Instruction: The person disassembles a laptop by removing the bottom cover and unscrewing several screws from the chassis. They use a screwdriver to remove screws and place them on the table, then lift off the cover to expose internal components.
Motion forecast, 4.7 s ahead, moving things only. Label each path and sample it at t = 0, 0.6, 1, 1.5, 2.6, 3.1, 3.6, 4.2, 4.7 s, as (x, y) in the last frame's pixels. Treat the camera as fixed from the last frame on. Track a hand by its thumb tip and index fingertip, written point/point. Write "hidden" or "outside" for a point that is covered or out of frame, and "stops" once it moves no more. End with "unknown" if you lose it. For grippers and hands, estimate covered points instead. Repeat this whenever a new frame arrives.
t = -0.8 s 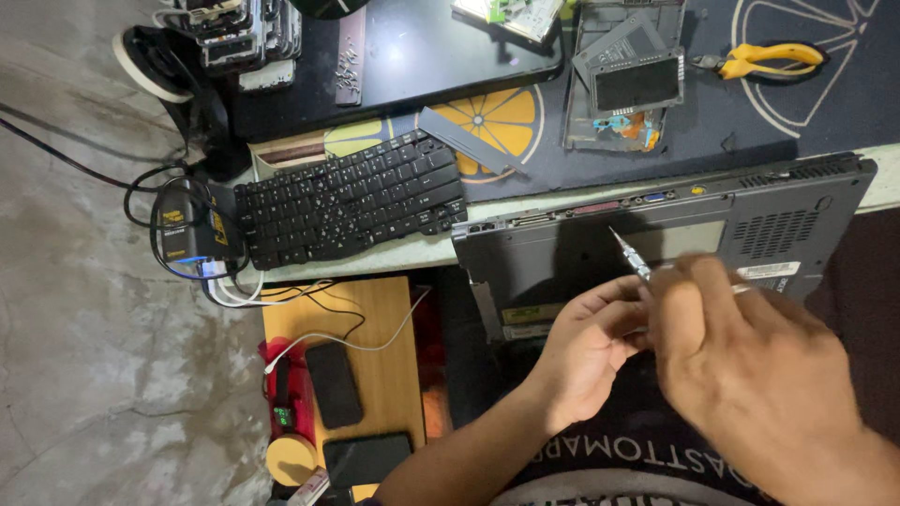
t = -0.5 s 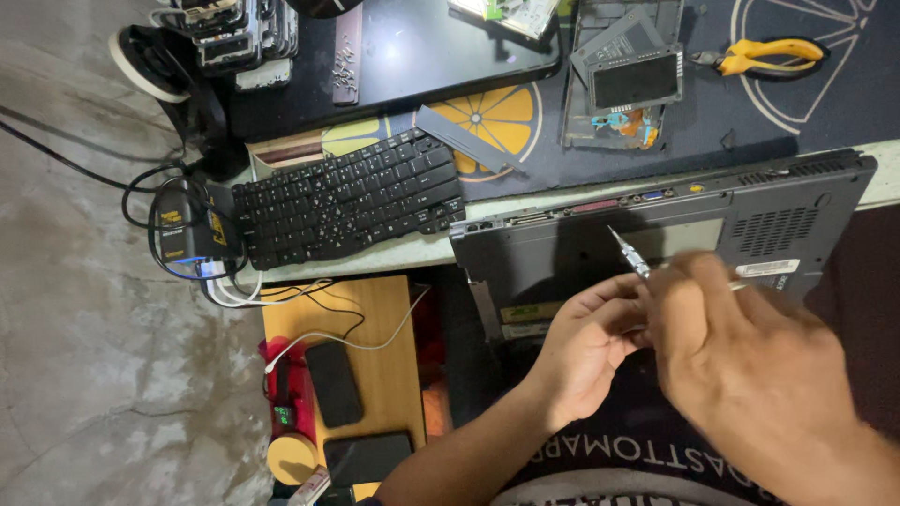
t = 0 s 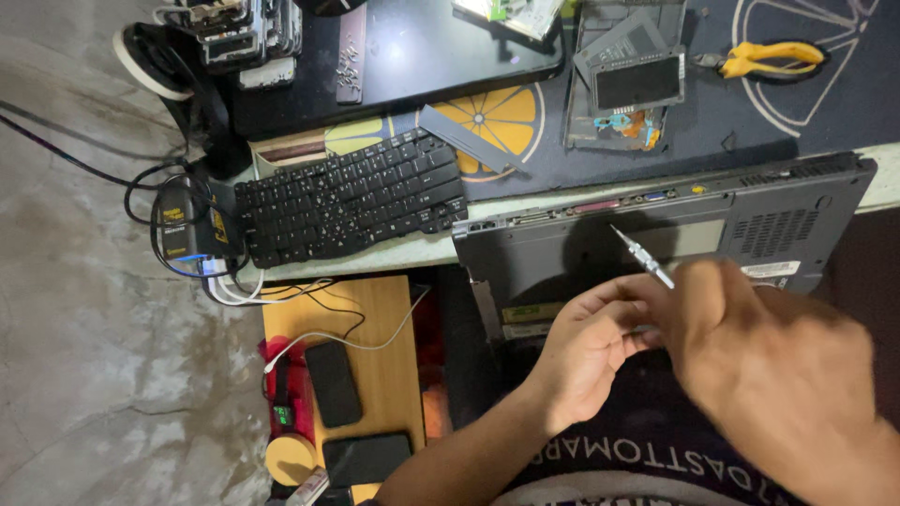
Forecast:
silver precision screwdriver with red cap: (661, 275) (643, 272) (666, 286) (681, 317) (700, 338) (736, 296) (721, 316) (702, 309) (805, 327)
left hand: (640, 307)/(658, 300) (644, 303)/(652, 307) (595, 255)/(621, 244) (626, 289)/(625, 286) (677, 131)/(669, 132) (693, 213)/(700, 201) (650, 278)/(659, 270) (648, 291)/(652, 285) (678, 270)/(689, 268)
right hand: (672, 303)/(719, 313) (671, 306)/(696, 307) (682, 320)/(693, 287) (691, 337)/(677, 300) (687, 353)/(683, 324) (730, 309)/(738, 281) (707, 329)/(710, 300) (720, 339)/(710, 309) (795, 337)/(812, 330)

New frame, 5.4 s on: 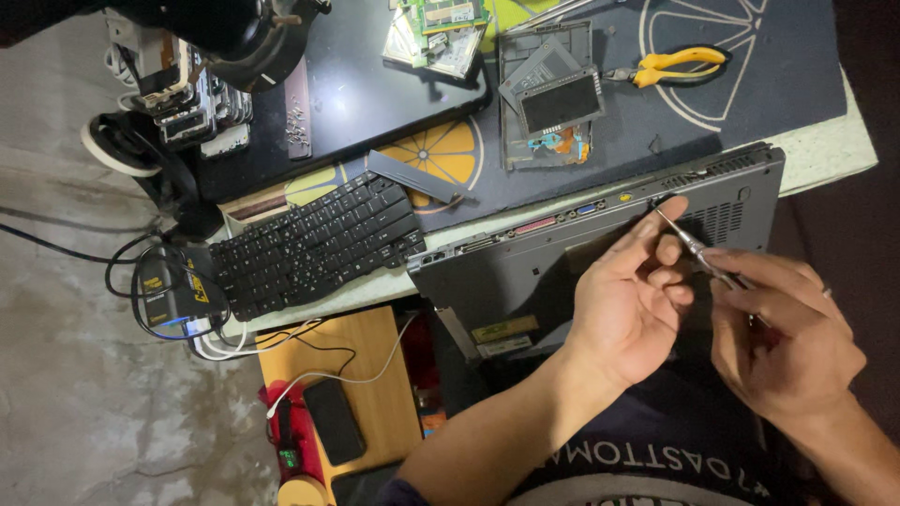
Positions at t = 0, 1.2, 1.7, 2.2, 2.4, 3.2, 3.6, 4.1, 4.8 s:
silver precision screwdriver with red cap: (717, 268) (713, 246) (714, 243) (706, 249) (706, 250) (703, 256) (704, 254) (709, 253) (712, 251)
left hand: (648, 224)/(679, 204) (673, 266)/(715, 244) (678, 245)/(731, 250) (679, 245)/(728, 246) (680, 253)/(725, 250) (678, 228)/(701, 245) (671, 226)/(701, 240) (680, 227)/(712, 244) (682, 210)/(707, 243)
right hand: (710, 279)/(735, 291) (714, 271)/(750, 263) (714, 267)/(758, 291) (709, 284)/(733, 274) (710, 275)/(758, 285) (699, 280)/(755, 302) (699, 278)/(747, 294) (692, 272)/(733, 273) (697, 265)/(733, 267)

